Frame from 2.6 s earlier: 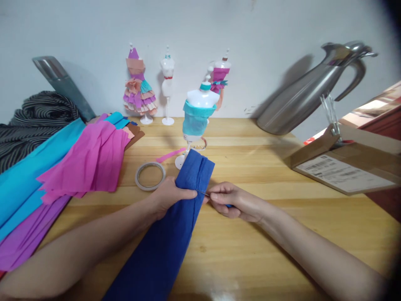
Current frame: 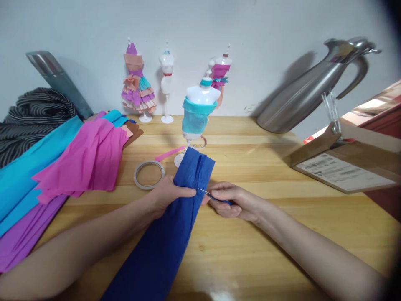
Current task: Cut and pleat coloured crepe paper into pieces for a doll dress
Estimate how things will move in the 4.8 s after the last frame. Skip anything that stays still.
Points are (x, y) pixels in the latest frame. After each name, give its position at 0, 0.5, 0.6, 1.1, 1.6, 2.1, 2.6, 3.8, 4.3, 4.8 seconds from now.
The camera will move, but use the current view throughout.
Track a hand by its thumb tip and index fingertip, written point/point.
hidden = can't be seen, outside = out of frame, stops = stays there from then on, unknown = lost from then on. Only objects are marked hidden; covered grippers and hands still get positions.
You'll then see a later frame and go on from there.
left hand: (201, 194)/(198, 190) (200, 194)/(198, 190) (200, 194)/(198, 190) (201, 193)/(199, 192) (200, 190)/(200, 190) (200, 193)/(198, 188) (200, 195)/(199, 190) (200, 196)/(199, 191) (202, 195)/(200, 193) (197, 187)/(199, 189)

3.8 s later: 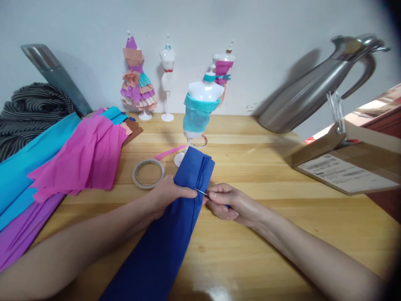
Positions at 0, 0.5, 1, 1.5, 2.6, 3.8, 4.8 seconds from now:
left hand: (200, 196)/(199, 191) (202, 196)/(200, 194) (197, 187)/(199, 189) (201, 191)/(200, 193) (199, 196)/(197, 195) (200, 189)/(196, 196) (202, 193)/(195, 199)
right hand: (208, 194)/(207, 206) (208, 193)/(206, 207) (210, 191)/(208, 203) (210, 193)/(220, 206) (208, 194)/(221, 204) stops

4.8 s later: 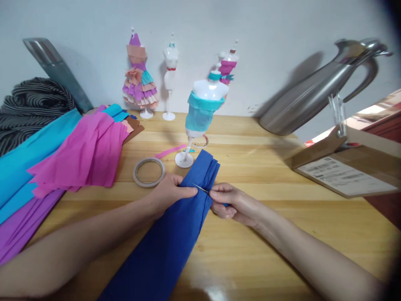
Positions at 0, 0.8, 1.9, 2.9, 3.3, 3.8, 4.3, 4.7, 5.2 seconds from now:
long dark blue crepe paper strip: (169, 232) (168, 233) (168, 238) (165, 242) (163, 243) (156, 253) (41, 214) (62, 178) (36, 179)
blue thread snips: (212, 195) (213, 195) (210, 198) (211, 195) (212, 195) (220, 187) (219, 185) (220, 186) (206, 180)
left hand: (203, 192)/(196, 198) (204, 193)/(198, 198) (203, 200)/(194, 205) (202, 193)/(183, 198) (200, 192)/(183, 199) (204, 198)/(185, 202) (115, 134)/(111, 138) (90, 107)/(89, 106) (171, 179)/(166, 185)
right hand: (210, 193)/(221, 202) (210, 193)/(221, 202) (207, 196)/(220, 205) (208, 194)/(219, 205) (209, 193)/(220, 204) (221, 185)/(215, 195) (222, 183)/(214, 194) (223, 186)/(214, 195) (206, 185)/(203, 176)

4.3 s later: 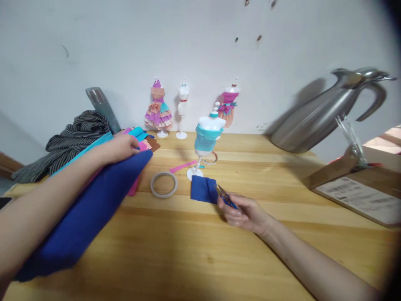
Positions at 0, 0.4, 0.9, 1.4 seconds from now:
long dark blue crepe paper strip: (91, 209) (102, 184) (93, 183) (93, 183)
blue thread snips: (227, 198) (227, 200) (217, 195) (223, 195)
small dark blue crepe paper piece: (204, 189) (204, 190) (202, 189) (208, 203)
left hand: (141, 152)/(138, 155) (125, 132)/(124, 130) (184, 191)/(180, 196) (151, 165)/(148, 151)
right hand: (229, 197)/(223, 206) (230, 199)/(222, 207) (217, 200)/(214, 191) (221, 199)/(214, 190)

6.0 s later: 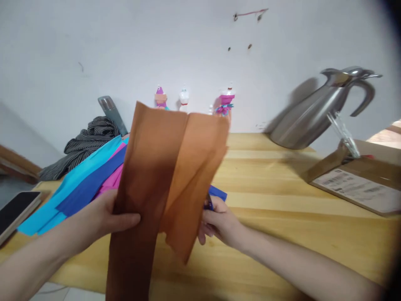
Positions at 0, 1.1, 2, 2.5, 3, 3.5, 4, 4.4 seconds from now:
blue thread snips: hidden (235, 177) (241, 186) (247, 188) (253, 182) (225, 191) (263, 175) (279, 178)
small dark blue crepe paper piece: (217, 194) (217, 194) (217, 194) (217, 194) (217, 194) (208, 190) (239, 175) (241, 157)
brown crepe paper sheet: (157, 188) (174, 228) (180, 219) (181, 211) (171, 211) (173, 232) (187, 221) (195, 222)
left hand: (143, 220)/(151, 200) (187, 216)/(200, 210) (222, 197)/(219, 199) (216, 187)/(214, 190) (205, 190)/(210, 184) (200, 231)/(203, 228) (216, 199)/(214, 196) (226, 198)/(225, 197)

